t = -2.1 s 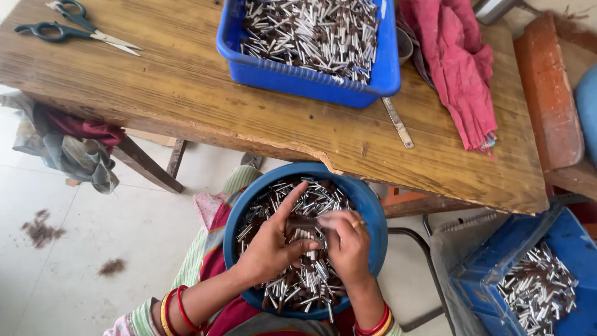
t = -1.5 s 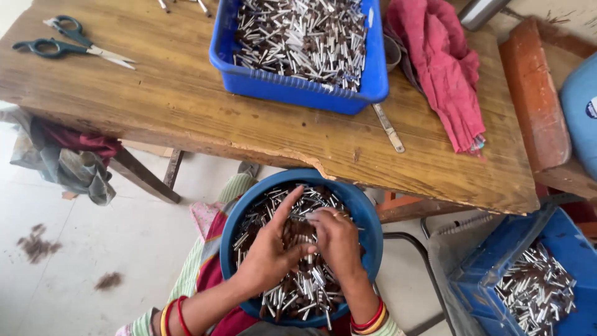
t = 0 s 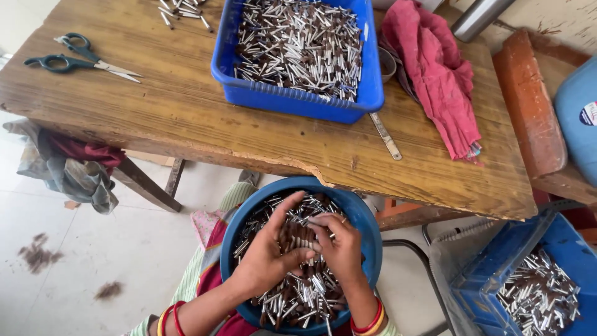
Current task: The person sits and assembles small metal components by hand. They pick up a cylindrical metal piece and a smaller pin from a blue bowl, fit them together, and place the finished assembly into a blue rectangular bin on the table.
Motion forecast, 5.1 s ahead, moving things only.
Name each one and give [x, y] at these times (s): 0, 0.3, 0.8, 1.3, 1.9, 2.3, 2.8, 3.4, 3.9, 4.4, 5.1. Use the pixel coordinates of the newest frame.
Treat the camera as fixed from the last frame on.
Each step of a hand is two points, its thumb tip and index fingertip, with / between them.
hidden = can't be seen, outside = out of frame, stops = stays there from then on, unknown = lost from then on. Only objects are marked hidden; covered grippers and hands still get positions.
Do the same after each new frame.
metal comb: [304, 220] [305, 224] [306, 231] [306, 231] [295, 244] [306, 231] [302, 227] [308, 231] [317, 235] [317, 235] [297, 232]
bundle of metal tubes with brown bristles: [297, 242] [300, 247] [291, 273] [282, 289] [287, 252] [293, 250] [294, 249] [293, 254] [290, 275] [283, 281] [291, 257]
left hand: [311, 255]/[300, 194] [319, 261]/[320, 224] [292, 256]/[301, 248] [295, 285]/[305, 254] [293, 255]/[276, 198] [302, 265]/[292, 201] [303, 264]/[290, 198] [302, 269]/[300, 205] [297, 254]/[300, 241] [288, 268]/[294, 247] [304, 274]/[294, 210]
right hand: [315, 226]/[312, 220] [311, 238]/[303, 228] [274, 291]/[280, 234] [262, 310]/[258, 263] [315, 242]/[306, 236] [317, 238]/[314, 232] [324, 235]/[314, 225] [324, 236]/[310, 219] [278, 284]/[278, 240] [276, 280]/[271, 247] [310, 239]/[303, 229]

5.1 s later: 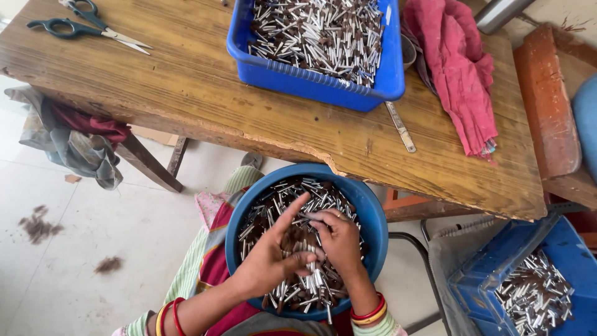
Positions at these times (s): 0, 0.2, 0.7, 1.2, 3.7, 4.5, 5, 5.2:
metal comb: [308, 217] [305, 223] [320, 245] [312, 218] hidden hidden hidden hidden
bundle of metal tubes with brown bristles: [300, 243] [300, 243] [290, 229] [306, 245] hidden hidden hidden hidden
small teal-handled scissors: hidden hidden hidden hidden hidden [311, 216] [320, 244] [317, 234]
left hand: [313, 260]/[305, 195] [312, 257]/[298, 194] [300, 234]/[308, 205] [315, 263]/[318, 203] unknown
right hand: [319, 226]/[312, 216] [323, 225]/[314, 218] [328, 233]/[327, 233] [323, 227]/[312, 216] [298, 215]/[295, 201] [326, 209]/[326, 193] [309, 251]/[312, 231] [320, 244]/[322, 232]

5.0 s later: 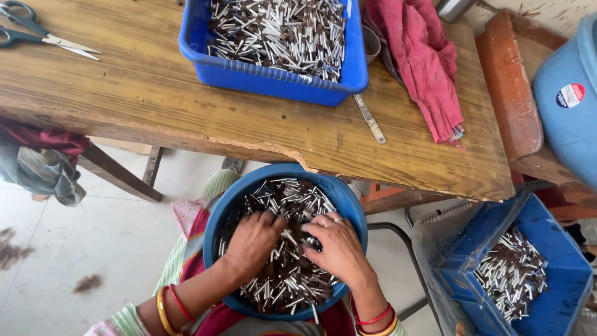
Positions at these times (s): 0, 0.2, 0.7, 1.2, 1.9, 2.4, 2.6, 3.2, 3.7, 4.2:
bundle of metal tubes with brown bristles: hidden hidden hidden [289, 221] [285, 236] [277, 226] [280, 225] [289, 222] [286, 227] [285, 232]
small teal-handled scissors: [311, 239] [307, 229] [342, 141] [366, 125] stops
left hand: [272, 234]/[278, 225] [257, 239]/[271, 200] [270, 226]/[272, 214] [285, 236]/[289, 219] [297, 235]/[299, 220] [282, 212]/[289, 203] [275, 215]/[276, 198] [281, 223]/[284, 210] [299, 229]/[300, 215] [289, 242]/[282, 190]
right hand: [301, 248]/[302, 226] [311, 239]/[311, 227] [349, 147]/[345, 134] [286, 229]/[286, 211] [272, 259]/[280, 203] [293, 221]/[295, 210] [304, 212]/[306, 195] [294, 222]/[295, 201] [274, 258]/[285, 200] [283, 241]/[281, 218]

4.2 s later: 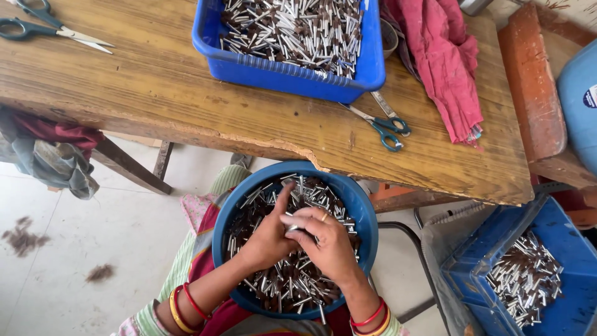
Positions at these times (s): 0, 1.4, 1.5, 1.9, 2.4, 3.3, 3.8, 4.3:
metal comb: hidden hidden hidden hidden hidden [301, 212] [295, 222] [299, 230]
bundle of metal tubes with brown bristles: [293, 229] [291, 246] [296, 263] [277, 223] [271, 239] [272, 251] [289, 242] [289, 241]
left hand: [296, 239]/[291, 187] [301, 258]/[305, 209] [310, 287]/[322, 254] [289, 232]/[292, 214] [280, 226]/[280, 214] [285, 245]/[289, 225] [297, 249]/[289, 194] [301, 252]/[285, 188]
right hand: [291, 238]/[289, 215] [301, 235]/[317, 245] [293, 240]/[312, 248] [319, 219]/[320, 207] [317, 229]/[312, 203] [302, 227]/[304, 211] [316, 228]/[301, 221] [315, 231]/[307, 228]

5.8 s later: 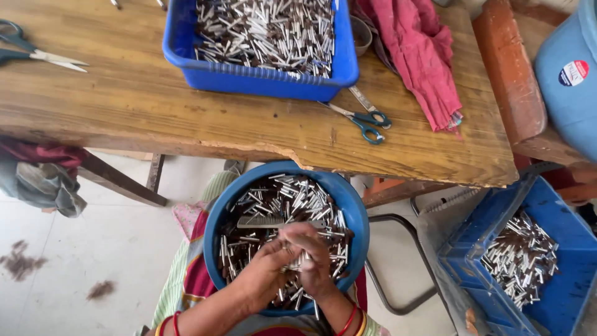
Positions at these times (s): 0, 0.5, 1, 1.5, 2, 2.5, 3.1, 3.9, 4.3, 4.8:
metal comb: [278, 222] [278, 222] [294, 239] [295, 228] [296, 221] [295, 221] stops
bundle of metal tubes with brown bristles: [295, 259] [279, 284] [268, 230] [278, 237] [284, 241] [289, 243] [288, 247] [278, 278] [268, 244] [277, 246]
left hand: [297, 251]/[305, 237] [283, 268]/[291, 249] [277, 235]/[272, 197] [291, 253]/[276, 190] [295, 253]/[280, 188] [299, 253]/[281, 189] [302, 257]/[290, 209] [287, 268]/[293, 238] [276, 237]/[278, 220] [287, 256]/[270, 193]
right hand: [295, 280]/[291, 235] [271, 282]/[265, 252] [311, 228]/[306, 223] [308, 230]/[303, 225] [310, 226]/[304, 222] [312, 227]/[306, 220] [302, 236]/[293, 226] [264, 296]/[253, 248] [301, 230]/[292, 214] [302, 232]/[296, 227]

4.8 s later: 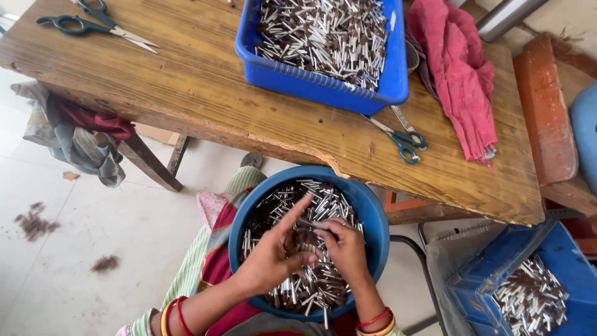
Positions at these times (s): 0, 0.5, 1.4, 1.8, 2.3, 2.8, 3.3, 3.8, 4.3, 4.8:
metal comb: [314, 224] [316, 225] [327, 238] [319, 237] [326, 242] [323, 231] [319, 222] [311, 223] [317, 223] [317, 223]
bundle of metal tubes with brown bristles: [302, 245] [309, 243] [303, 236] [310, 230] [303, 231] [315, 248] [300, 264] [293, 244] [305, 243] [311, 240]
left hand: [311, 256]/[301, 193] [318, 258]/[305, 191] [321, 256]/[315, 192] [323, 253]/[313, 186] [318, 250]/[313, 195] [325, 260]/[322, 210] [304, 252]/[309, 240] [300, 235]/[304, 221] [316, 257]/[307, 192] [322, 253]/[311, 188]
right hand: [323, 236]/[318, 230] [328, 231]/[324, 226] [338, 233]/[335, 228] [338, 232]/[335, 229] [334, 230]/[333, 226] [333, 229]/[323, 221] [281, 288]/[296, 230] [319, 230]/[320, 220] [329, 235]/[324, 229] [329, 228]/[324, 222]

